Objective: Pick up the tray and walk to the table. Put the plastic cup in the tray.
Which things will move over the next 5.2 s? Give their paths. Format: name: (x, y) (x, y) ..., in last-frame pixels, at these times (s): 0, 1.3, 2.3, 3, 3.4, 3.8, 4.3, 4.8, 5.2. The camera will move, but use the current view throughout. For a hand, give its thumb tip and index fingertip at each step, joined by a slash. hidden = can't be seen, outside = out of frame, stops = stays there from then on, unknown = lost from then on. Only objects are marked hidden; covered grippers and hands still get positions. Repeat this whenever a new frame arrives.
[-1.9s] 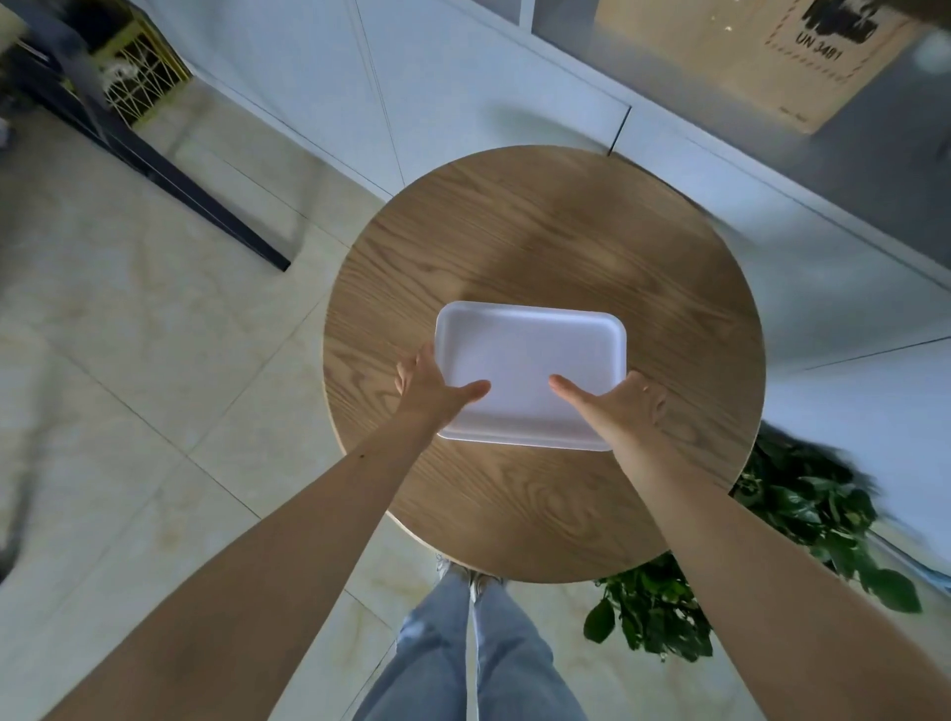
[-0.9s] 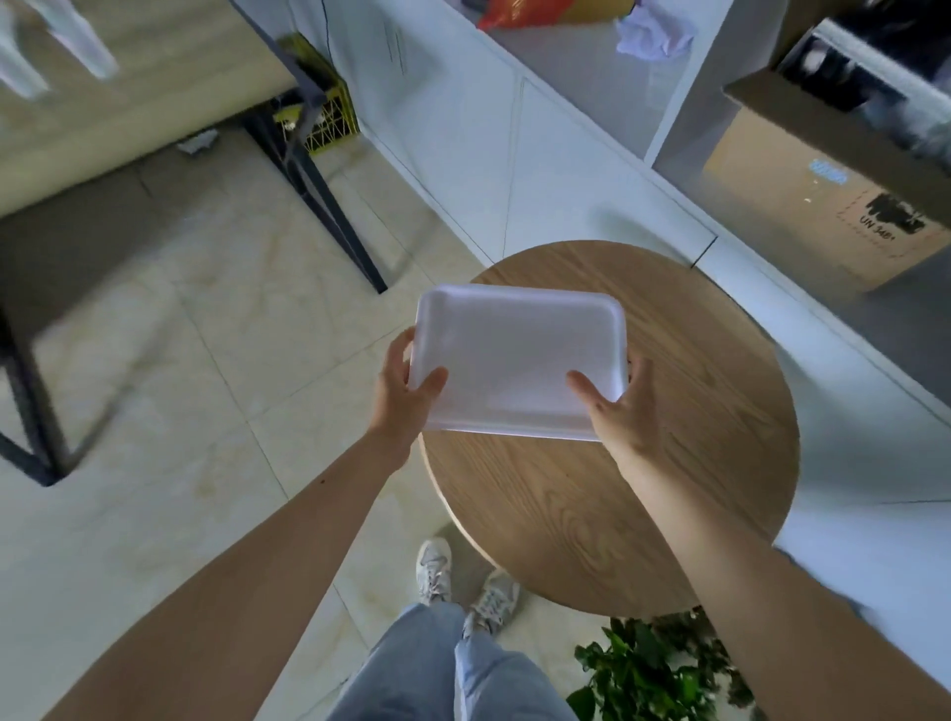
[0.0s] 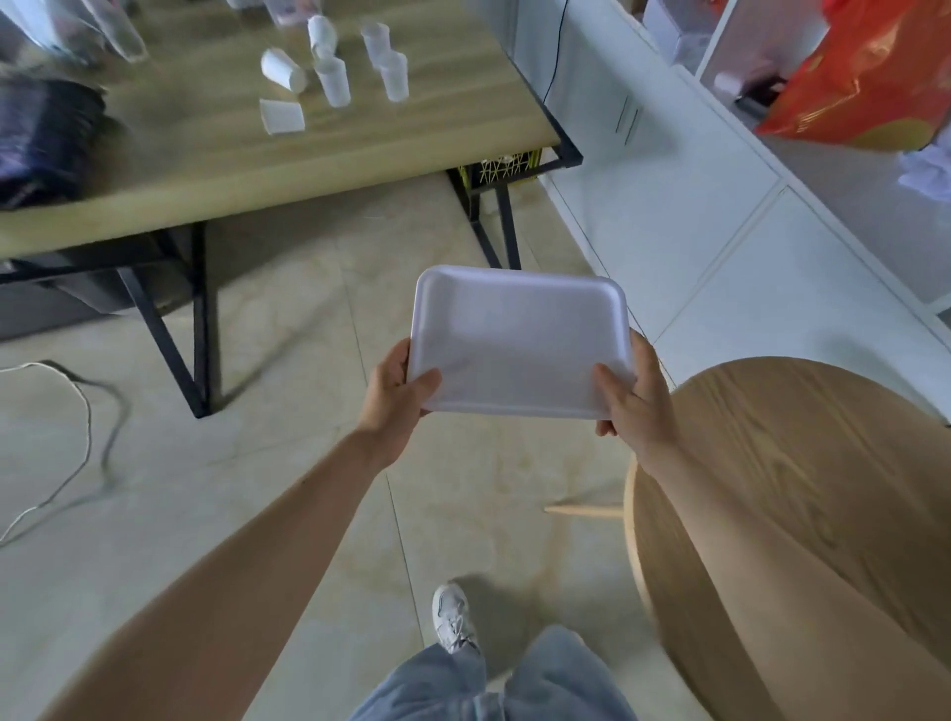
white rectangular tray: (520, 342) (359, 127) (278, 19) (244, 13) (244, 29) (246, 30) (265, 33) (293, 30) (297, 32)
translucent plastic cup: (333, 80) (333, 80) (333, 80) (333, 80) (336, 79) (338, 83) (308, 30) (270, 21) (261, 19)
left hand: (439, 379)/(445, 349) (307, 165)/(311, 158) (245, 58)/(245, 50) (214, 42)/(215, 42) (217, 56)/(218, 56) (222, 59)/(222, 57) (242, 63)/(241, 58) (267, 62)/(265, 52) (269, 61)/(270, 56)
right hand: (600, 365)/(618, 328) (421, 125)/(430, 138) (364, 17)/(362, 42) (320, 68)/(337, 53) (320, 75)/(339, 61) (322, 85)/(340, 63) (292, 28)/(300, 6) (256, 21)/outside (245, 19)/outside

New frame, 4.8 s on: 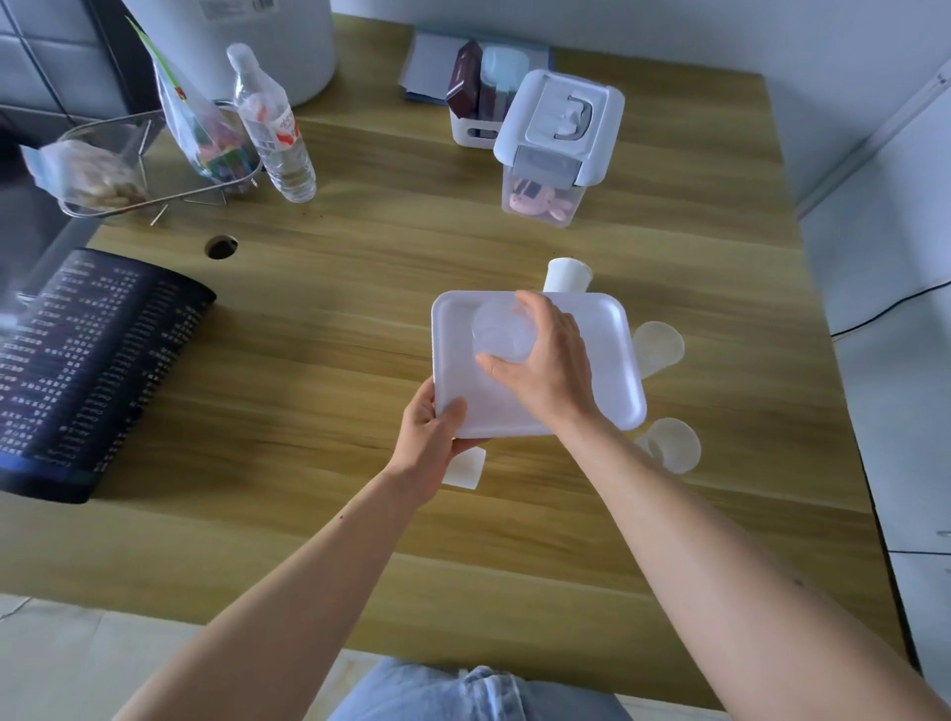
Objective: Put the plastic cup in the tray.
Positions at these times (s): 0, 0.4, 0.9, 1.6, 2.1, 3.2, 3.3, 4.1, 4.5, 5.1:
white rectangular tray: (535, 364) (542, 382) (518, 368) (514, 357) (552, 386) (528, 358) (526, 357) (543, 360) (500, 360) (366, 354)
translucent plastic cup: (502, 334) (489, 317) (464, 308) (464, 296) (507, 321) (476, 296) (472, 296) (485, 297) (431, 301) (287, 306)
translucent plastic cup: (669, 446) (669, 446) (670, 430) (672, 405) (587, 329) (540, 300) (537, 299) (555, 298) (503, 294) (358, 287)
translucent plastic cup: (657, 348) (657, 348) (657, 348) (657, 348) (657, 348) (652, 348) (649, 347) (623, 302) (570, 294) (425, 277)
left hand: (466, 402)/(470, 376) (470, 419)/(475, 392) (453, 407)/(459, 381) (455, 394)/(459, 369) (481, 418)/(489, 393) (465, 387)/(465, 366) (464, 387)/(464, 365) (475, 394)/(479, 369) (434, 403)/(437, 380) (315, 409)/(313, 380)
right hand: (480, 354)/(520, 295) (464, 335)/(508, 275) (595, 395)/(641, 361) (641, 408)/(700, 378) (559, 350)/(604, 293) (635, 349)/(678, 316) (632, 355)/(673, 319) (604, 319)/(652, 261) (579, 330)/(623, 284) (432, 475)/(453, 422)

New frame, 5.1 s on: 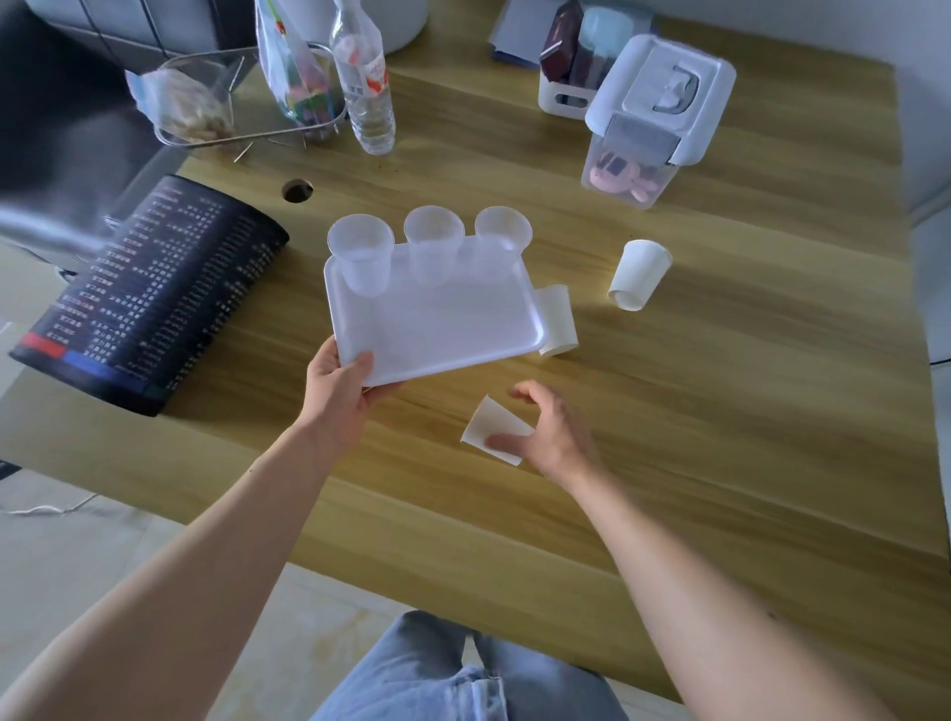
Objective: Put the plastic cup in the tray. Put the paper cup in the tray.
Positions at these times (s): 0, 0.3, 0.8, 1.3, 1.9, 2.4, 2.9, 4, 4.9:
white rectangular tray: (432, 312) (420, 315) (457, 314) (469, 323) (459, 312) (421, 296) (449, 283) (525, 306) (497, 274)
translucent plastic cup: (363, 253) (350, 258) (393, 257) (405, 265) (393, 258) (352, 244) (383, 232) (469, 247) (438, 223)
translucent plastic cup: (434, 242) (419, 247) (463, 249) (473, 258) (461, 248) (416, 232) (446, 220) (534, 241) (496, 213)
translucent plastic cup: (501, 241) (482, 244) (526, 246) (540, 254) (527, 239) (479, 218) (508, 206) (601, 232) (561, 194)
translucent plastic cup: (496, 430) (505, 427) (578, 337) (541, 318) (527, 307) (485, 283) (515, 270) (613, 287) (560, 263)
white paper cup: (556, 320) (556, 320) (556, 320) (556, 320) (556, 320) (565, 299) (600, 272) (550, 286) (521, 254)
left hand: (377, 359)/(378, 331) (362, 361)/(364, 334) (399, 357)/(401, 332) (411, 365)/(411, 341) (402, 357)/(403, 330) (369, 340)/(369, 313) (401, 327)/(401, 302) (468, 342)/(471, 317) (448, 311)/(449, 287)
right hand: (482, 442)/(508, 394) (486, 443)/(514, 403) (549, 357)/(582, 314) (521, 338)/(562, 274) (536, 342)/(585, 283) (550, 335)/(587, 329) (593, 327)/(632, 302) (541, 330)/(587, 271) (614, 274)/(652, 286)

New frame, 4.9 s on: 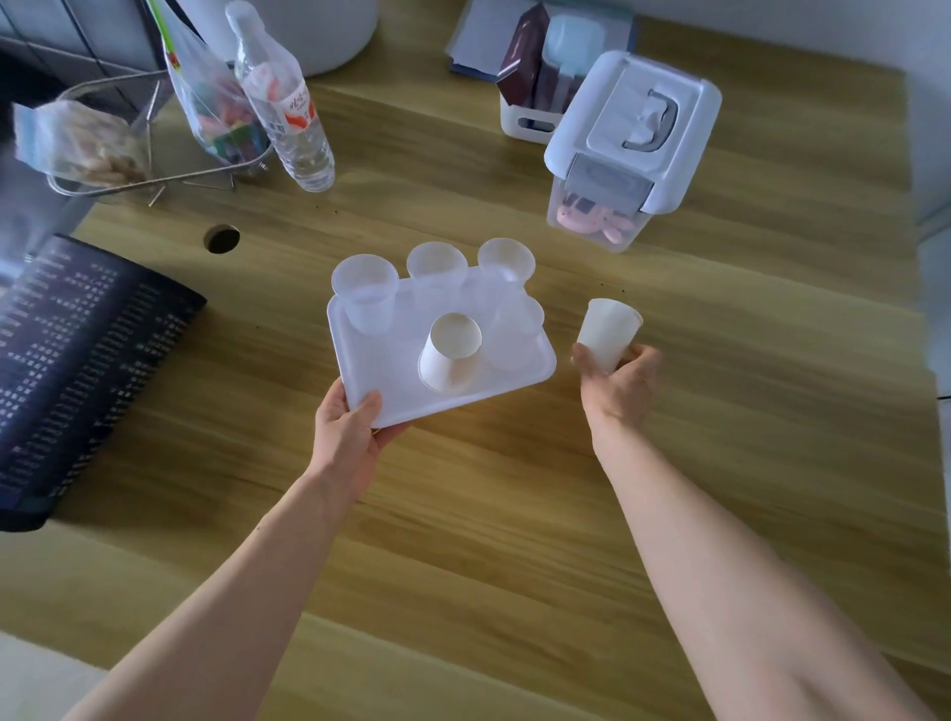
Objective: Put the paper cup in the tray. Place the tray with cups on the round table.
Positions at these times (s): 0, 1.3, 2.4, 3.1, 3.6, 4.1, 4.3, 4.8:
white rectangular tray: (440, 346) (489, 378) (499, 377) (532, 394) (569, 428) (619, 459) (634, 471) (659, 587)
translucent plastic cup: (367, 291) (413, 286) (422, 295) (463, 304) (502, 329) (553, 353) (575, 353) (648, 440)
translucent plastic cup: (437, 277) (493, 279) (505, 287) (546, 313) (593, 344) (647, 373) (670, 384) (740, 517)
translucent plastic cup: (504, 268) (570, 288) (587, 293) (632, 324) (687, 363) (749, 400) (779, 422) (853, 613)
translucent plastic cup: (514, 332) (600, 354) (612, 360) (628, 400) (671, 442) (722, 480) (737, 502) (764, 670)
white paper cup: (450, 352) hidden (501, 382) (554, 404) (587, 441) (631, 472) (643, 482) (663, 599)
white paper cup: (608, 334) (438, 364) (443, 369) (470, 378) (500, 407) (543, 430) (560, 432) (595, 511)
left hand: (383, 394)/(383, 365) (427, 424)/(426, 390) (408, 411)/(429, 388) (432, 416)/(453, 396) (463, 444)/(483, 420) (504, 468)/(513, 440) (513, 468)/(526, 438) (525, 528)/(556, 507)
right hand: (578, 342)/(624, 353) (447, 394)/(474, 329) (468, 419)/(484, 367) (611, 467)/(683, 439) (679, 496)/(663, 488) (724, 546)/(709, 524) (736, 572)/(726, 551) outside/(725, 709)

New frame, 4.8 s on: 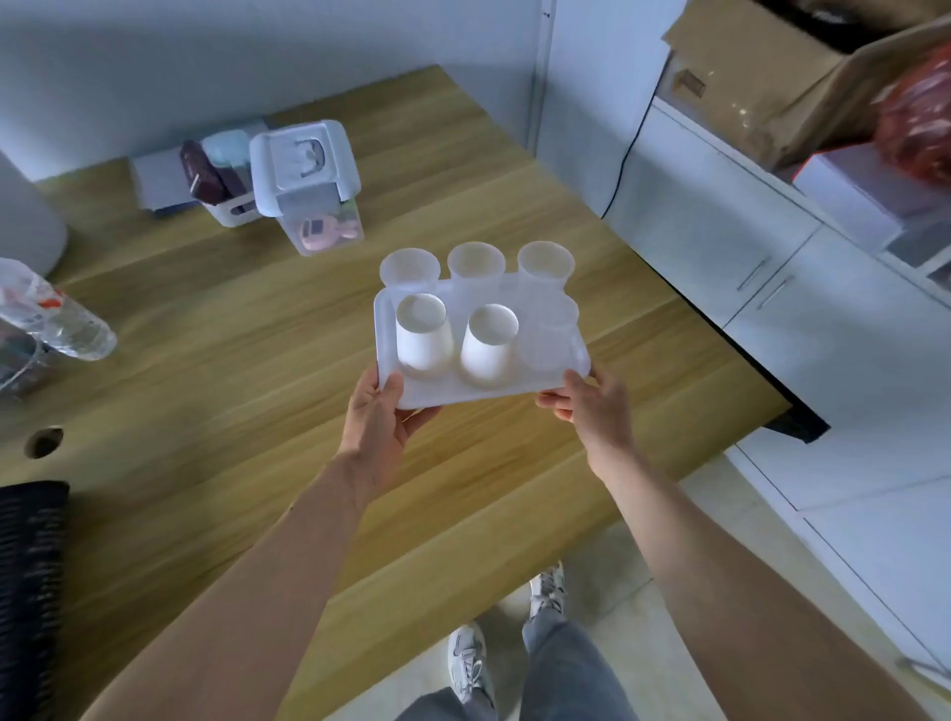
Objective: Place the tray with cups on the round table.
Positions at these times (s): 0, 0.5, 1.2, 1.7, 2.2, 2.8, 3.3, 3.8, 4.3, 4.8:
white rectangular tray: (481, 340) (654, 414) outside outside outside outside outside outside outside outside
translucent plastic cup: (410, 275) (607, 318) outside outside outside outside outside outside outside outside
translucent plastic cup: (477, 274) (681, 341) outside outside outside hidden hidden outside outside outside
translucent plastic cup: (544, 269) (770, 370) outside outside hidden hidden hidden hidden outside outside
translucent plastic cup: (548, 330) (742, 439) outside outside outside hidden hidden hidden outside outside
white paper cup: (489, 345) (660, 425) outside outside outside outside outside outside outside outside
white paper cup: (423, 334) (593, 384) (917, 666) outside outside outside outside outside outside outside
left hand: (399, 375)/(409, 355) (555, 416)/(568, 389) (836, 677)/(862, 658) outside outside outside outside outside outside outside
right hand: (567, 374)/(558, 368) (744, 501)/(739, 489) outside outside outside unknown

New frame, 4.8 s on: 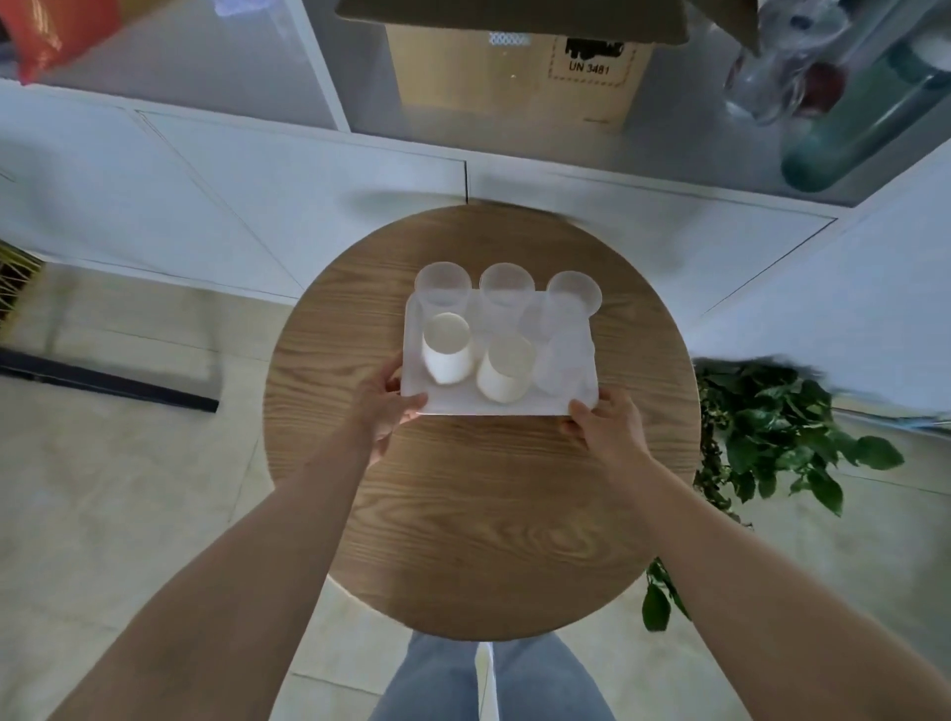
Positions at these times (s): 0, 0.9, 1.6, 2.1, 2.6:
white rectangular tray: (499, 352) (487, 339) (487, 338) (486, 318) (488, 305)
translucent plastic cup: (443, 288) (437, 277) (437, 280) (442, 251) (445, 239)
translucent plastic cup: (507, 293) (497, 284) (498, 286) (501, 262) (503, 250)
translucent plastic cup: (572, 299) (560, 296) (560, 298) (562, 279) (564, 267)
translucent plastic cup: (565, 363) (547, 353) (545, 358) (543, 337) (543, 324)
white paper cup: (505, 367) (490, 357) (489, 360) (486, 336) (488, 322)
white paper cup: (447, 346) (438, 333) (438, 336) (438, 308) (440, 294)
left hand: (433, 406)/(418, 357) (407, 383)/(392, 351) (402, 387)/(395, 368) (400, 354)/(397, 335) (403, 339)/(402, 322)
right hand: (572, 404)/(585, 393) (562, 402)/(564, 389) (568, 401)/(569, 397) (562, 381)/(565, 378) (561, 366)/(566, 364)

